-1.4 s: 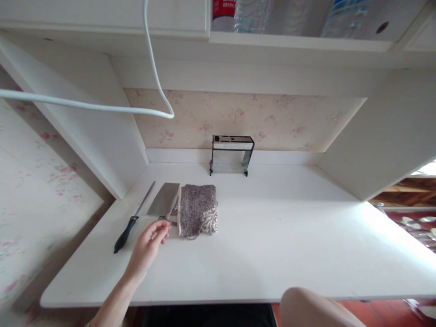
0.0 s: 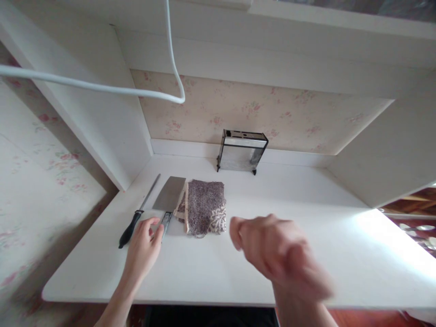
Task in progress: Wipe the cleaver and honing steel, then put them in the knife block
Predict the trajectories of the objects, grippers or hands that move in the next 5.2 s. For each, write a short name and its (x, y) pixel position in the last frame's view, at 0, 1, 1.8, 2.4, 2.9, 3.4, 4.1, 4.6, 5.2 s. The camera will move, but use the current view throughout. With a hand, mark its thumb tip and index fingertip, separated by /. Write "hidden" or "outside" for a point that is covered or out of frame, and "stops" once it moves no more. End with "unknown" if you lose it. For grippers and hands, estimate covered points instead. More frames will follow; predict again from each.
steel cleaver with dark handle: (168, 205) (170, 206) (245, 185) (247, 181) (247, 187) (249, 185) (252, 198) (255, 203) (233, 175)
gray-purple patterned towel: (204, 207) (221, 195) (248, 201) hidden hidden (249, 211) (258, 203) (267, 199) (277, 194)
left hand: (163, 225)/(160, 221) (172, 221)/(168, 227) (228, 211)/(224, 206) (233, 218)/(229, 215) (235, 225)/(233, 219) (235, 226)/(236, 218) (233, 226)/(238, 217) (225, 223)/(229, 214) (204, 199)/(213, 205)
right hand: (242, 241)/(241, 260) (226, 201)/(225, 191) (258, 198)/(249, 193) unknown

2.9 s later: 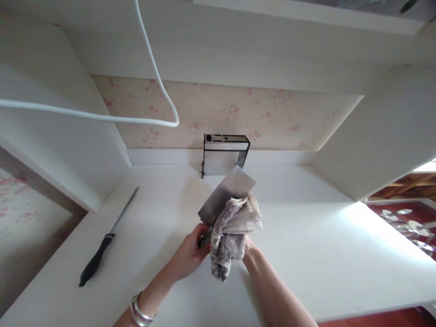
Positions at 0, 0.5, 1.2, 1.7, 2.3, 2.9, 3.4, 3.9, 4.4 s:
steel cleaver with dark handle: (219, 202) (219, 199) (219, 214) (226, 216) (195, 191) (227, 182) (209, 218) (217, 227) (216, 230)
gray-purple patterned towel: hidden (234, 222) (244, 212) (253, 206) (263, 199) (223, 217) (234, 211) (250, 203) (255, 203)
left hand: (216, 242)/(215, 233) (217, 243)/(218, 233) (214, 243)/(220, 231) (207, 239)/(212, 227) (179, 216)/(191, 221) (201, 221)/(205, 240) (196, 220)/(204, 236) (195, 223)/(203, 245) (191, 224)/(199, 248)

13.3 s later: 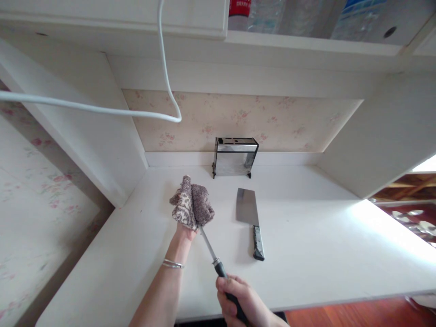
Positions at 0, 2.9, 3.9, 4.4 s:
honing steel with black handle: (217, 263) (238, 217) (228, 225) (228, 224)
gray-purple patterned towel: (192, 204) (184, 200) (195, 208) (195, 207)
left hand: (186, 194)/(196, 188) (169, 202)/(177, 191) (173, 201)/(188, 196) (170, 202)/(186, 195)
right hand: (219, 278)/(226, 294) (244, 231)/(237, 230) (226, 240)/(223, 233) (225, 234)/(222, 229)

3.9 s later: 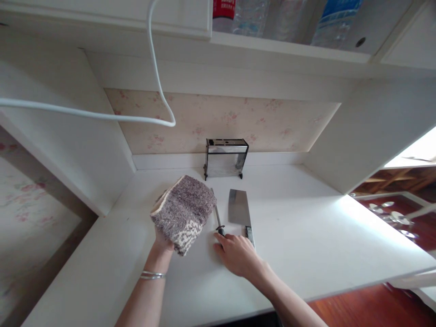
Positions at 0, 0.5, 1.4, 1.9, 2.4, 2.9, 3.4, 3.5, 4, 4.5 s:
steel cleaver with dark handle: (241, 214) (241, 214) (241, 214) (241, 214) (241, 214) (244, 217) (251, 190) (257, 184) (267, 125) (259, 124)
gray-purple patterned towel: (184, 213) (184, 212) (274, 212) (285, 220) (288, 219) stops
left hand: (161, 206)/(177, 200) (159, 207)/(176, 199) (210, 241)/(215, 207) (211, 218)/(213, 210) (210, 216)/(211, 213) stops
right hand: (218, 244)/(215, 236) (216, 237)/(213, 233) (291, 211)/(294, 197) (300, 214)/(302, 207) (267, 239)/(250, 231) (263, 243)/(250, 240) (261, 196)/(261, 194) (269, 182)/(269, 182) (294, 113)/(293, 116) (281, 108)/(281, 113)

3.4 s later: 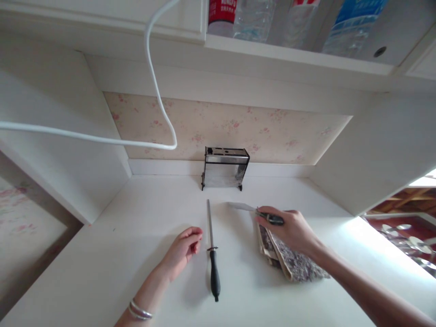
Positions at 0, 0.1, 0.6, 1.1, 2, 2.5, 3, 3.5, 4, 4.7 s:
metal knife block with black frame: (225, 168) (225, 168) (225, 168) (225, 168) (225, 168) (225, 168) (229, 174) (232, 176) (236, 175) (236, 175)
steel cleaver with dark handle: (249, 210) (256, 203) (270, 137) (261, 135) (243, 146) (244, 149) (250, 152) (250, 154) (251, 150) (251, 150)
honing steel with black handle: (213, 249) (213, 249) (213, 249) (213, 249) (213, 249) (213, 249) (213, 249) (216, 250) (207, 166) (218, 125)
left hand: (202, 236)/(202, 234) (202, 236)/(202, 234) (202, 235)/(203, 233) (202, 234)/(203, 232) (203, 233)/(204, 232) (203, 233)/(204, 232) (206, 235)/(208, 236) (220, 274)/(232, 284) (206, 162)/(196, 152) (221, 114)/(209, 108)
right hand: (260, 218)/(260, 215) (269, 203)/(270, 201) (300, 127)/(299, 131) (286, 120)/(286, 126) (250, 131)/(254, 136) (240, 147)/(245, 152) (246, 151)/(251, 159) (244, 152)/(252, 160) (245, 153)/(250, 160) (247, 155)/(250, 162)

